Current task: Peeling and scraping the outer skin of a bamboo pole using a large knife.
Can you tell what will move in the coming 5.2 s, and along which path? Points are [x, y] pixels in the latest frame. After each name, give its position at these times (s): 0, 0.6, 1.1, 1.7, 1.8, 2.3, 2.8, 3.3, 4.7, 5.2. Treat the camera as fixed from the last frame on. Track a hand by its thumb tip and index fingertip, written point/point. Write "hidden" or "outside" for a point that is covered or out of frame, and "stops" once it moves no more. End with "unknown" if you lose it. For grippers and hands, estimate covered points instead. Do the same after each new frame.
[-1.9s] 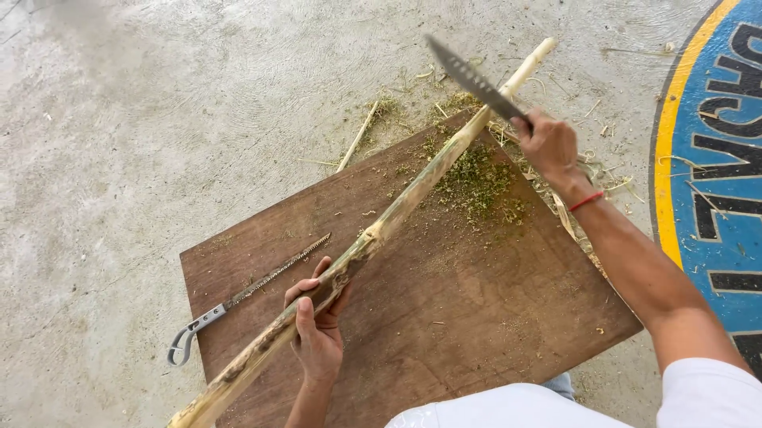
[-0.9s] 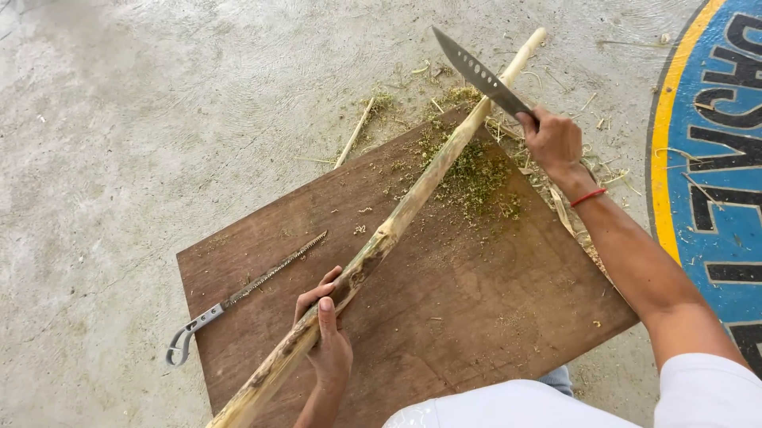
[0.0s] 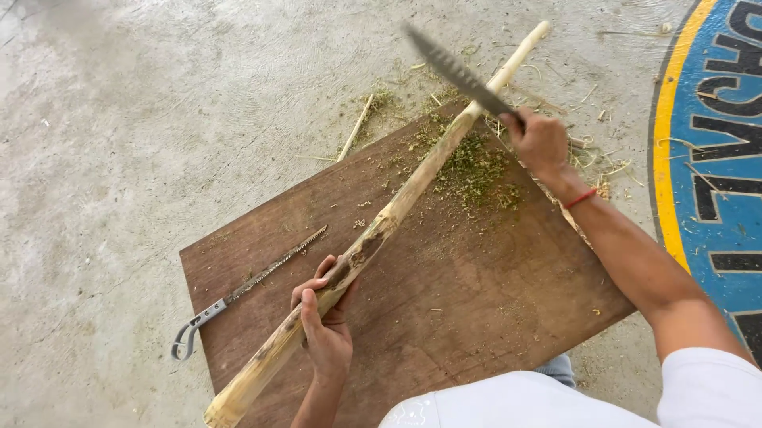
bamboo pole: [385, 221] [387, 223] [391, 212] [389, 209] [387, 207] [384, 209] [371, 205] [339, 161] [325, 139] [307, 152]
large knife with perforated blade: [488, 101] [509, 96] [528, 89] [515, 98] [520, 99] [536, 90] [482, 123] [491, 200] [494, 204] [539, 128]
left hand: [308, 291]/[323, 283] [322, 303]/[326, 281] [289, 287]/[321, 276] [285, 287]/[317, 276] [281, 286]/[314, 275] [304, 290]/[311, 266] [278, 272]/[296, 261] [208, 186]/[250, 183] [192, 192]/[237, 183] [178, 213]/[223, 201]
right hand: [503, 115]/[515, 128] [522, 112]/[532, 124] [539, 105]/[548, 119] [534, 117]/[543, 134] [537, 118]/[549, 133] [549, 110]/[558, 123] [502, 140]/[517, 143] [524, 219]/[530, 223] [522, 218]/[519, 214] [555, 134]/[559, 137]

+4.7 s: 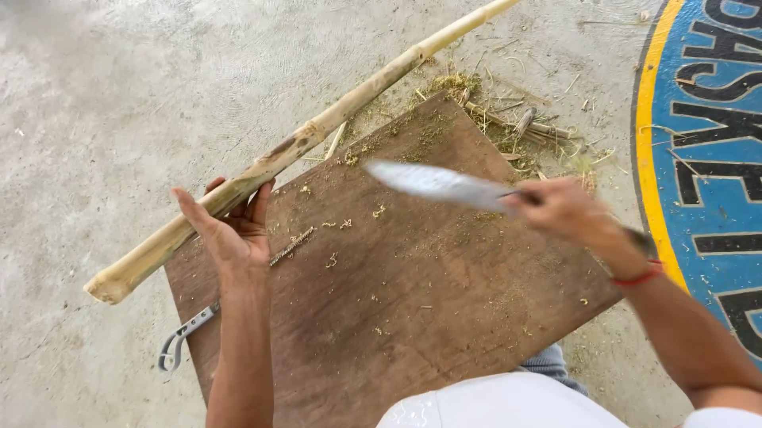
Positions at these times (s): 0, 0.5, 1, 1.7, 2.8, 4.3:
bamboo pole: [310, 134] [292, 148] [312, 150] [339, 204] [327, 208] [356, 166]
large knife with perforated blade: [482, 194] [524, 117] [499, 166] [528, 89] [523, 88] [484, 121]
left hand: [177, 192]/[223, 182] [164, 213]/[210, 201] [181, 216]/[227, 203] [186, 288]/[237, 276] [197, 274]/[204, 277] [211, 219]/[247, 214]
right hand: [510, 206]/[507, 203] [539, 122]/[545, 125] [513, 172]/[523, 186] [543, 106]/[550, 122] [536, 102]/[543, 117] [509, 135]/[519, 149]

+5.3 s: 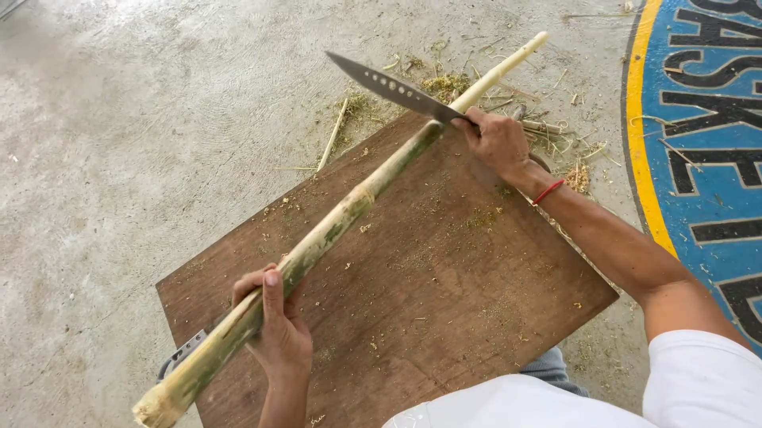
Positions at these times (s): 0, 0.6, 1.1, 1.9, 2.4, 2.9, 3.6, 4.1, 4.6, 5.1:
bamboo pole: [352, 207] [357, 219] [354, 225] [375, 215] [399, 225] [428, 187] [424, 171] stops
large knife with perforated blade: [435, 109] [433, 115] [430, 125] [473, 110] [482, 114] [487, 90] [443, 129] [445, 159] [426, 212] [436, 173]
left hand: [270, 281]/[266, 286] [270, 312]/[273, 313] [261, 314]/[269, 310] [230, 321]/[244, 311] [166, 414]/[225, 364] [357, 336]/[337, 322] [377, 280]/[352, 281] [386, 282]/[376, 288] [392, 289]/[379, 298] [388, 290]/[376, 293]
right hand: [458, 121]/[467, 124] [458, 128]/[471, 135] [461, 138]/[476, 144] [490, 122]/[493, 122] [495, 120]/[499, 123] [503, 98]/[508, 104] [466, 142]/[483, 150] [457, 181]/[478, 174] [443, 210]/[462, 202] [450, 193]/[463, 182]

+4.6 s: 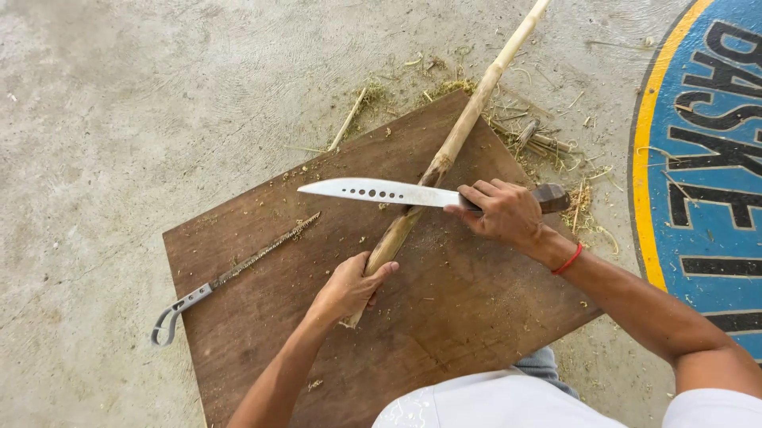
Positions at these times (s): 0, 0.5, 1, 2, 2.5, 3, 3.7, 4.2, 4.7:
bamboo pole: [444, 159] [441, 154] [445, 163] [454, 158] [457, 160] [460, 161] [463, 160] [471, 159] [479, 156]
large knife with perforated blade: [438, 197] [453, 161] [462, 153] [459, 180] [452, 191] [470, 168] [436, 209] [470, 176] [456, 192]
left hand: [397, 265]/[381, 275] [393, 266]/[379, 269] [392, 269]/[370, 270] [382, 267]/[364, 257] [376, 277]/[362, 241] [351, 266]/[363, 230] [377, 263]/[352, 251] [361, 272]/[348, 247] [359, 258]/[347, 249]
right hand: [456, 196]/[474, 192] [465, 181]/[477, 174] [469, 177]/[487, 174] [467, 192]/[486, 192] [465, 201]/[481, 195] [474, 188]/[492, 187] [450, 219]/[468, 209] [473, 196]/[491, 193] [460, 210]/[479, 201]

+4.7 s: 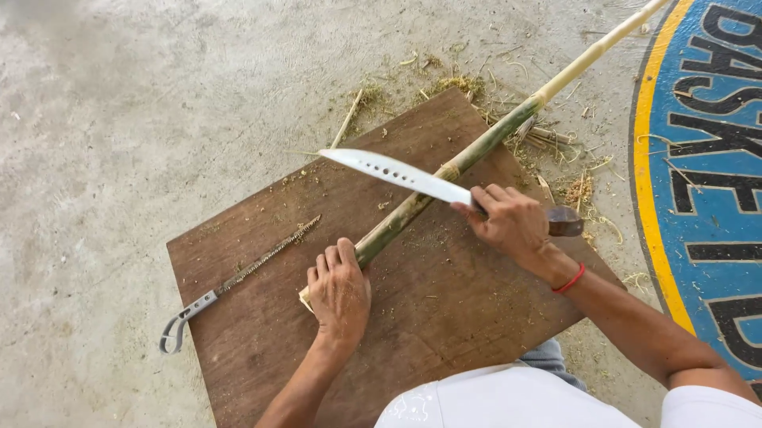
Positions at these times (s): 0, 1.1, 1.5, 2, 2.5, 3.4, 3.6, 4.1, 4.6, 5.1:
bamboo pole: [470, 156] [472, 162] [474, 165] [437, 163] [425, 156] [423, 161] [427, 160] [426, 158] [425, 159] [430, 165]
large knife with perforated blade: [450, 193] [486, 172] [472, 185] [432, 199] [444, 164] [435, 158] [426, 185] [440, 168] [434, 173] [450, 158]
left hand: [358, 262]/[345, 253] [363, 281]/[351, 263] [380, 285]/[363, 282] [372, 278]/[356, 274] [369, 266]/[349, 263] [374, 268]/[355, 268] [374, 269]/[355, 268] [378, 273]/[358, 275] [379, 272]/[361, 279] [379, 278]/[359, 276]
right hand: [455, 210]/[474, 201] [487, 189]/[510, 190] [477, 206]/[497, 207] [442, 204]/[460, 194] [447, 184]/[469, 180] [447, 168]/[463, 161] [441, 196]/[458, 185] [447, 187]/[463, 178] [443, 196]/[459, 187] [452, 184]/[472, 181]

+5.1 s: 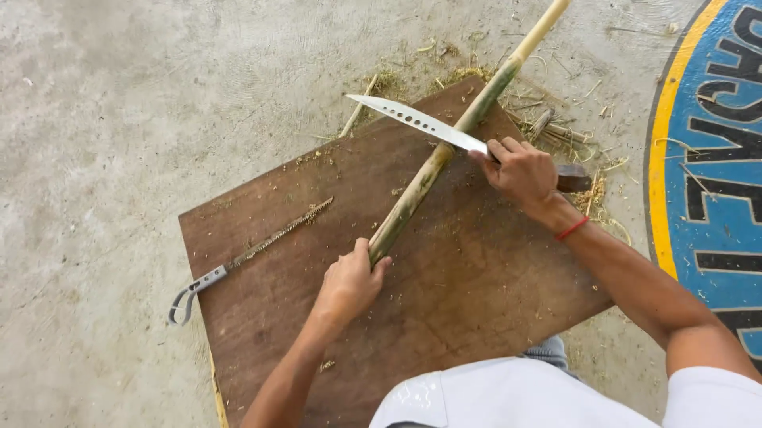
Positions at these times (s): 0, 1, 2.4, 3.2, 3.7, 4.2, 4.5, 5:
bamboo pole: [446, 147] [454, 140] [459, 152] [446, 146] [442, 158] [440, 157] stops
large knife with perforated blade: [467, 141] [447, 166] [460, 162] [465, 146] [453, 169] [444, 184] [458, 131] [467, 147]
left hand: [387, 259]/[367, 256] [387, 250]/[369, 255] [395, 273]/[378, 259] [384, 267]/[368, 249] [402, 271]/[387, 270] [401, 269]/[395, 263] [397, 267]/[393, 272] [404, 274]/[398, 272]
right hand: [468, 169]/[488, 166] [466, 176]/[483, 170] [470, 180]/[486, 174] [466, 169]/[489, 169] [463, 182]/[480, 175] [460, 184]/[477, 175] [486, 146]/[496, 143] [484, 146]/[478, 156]

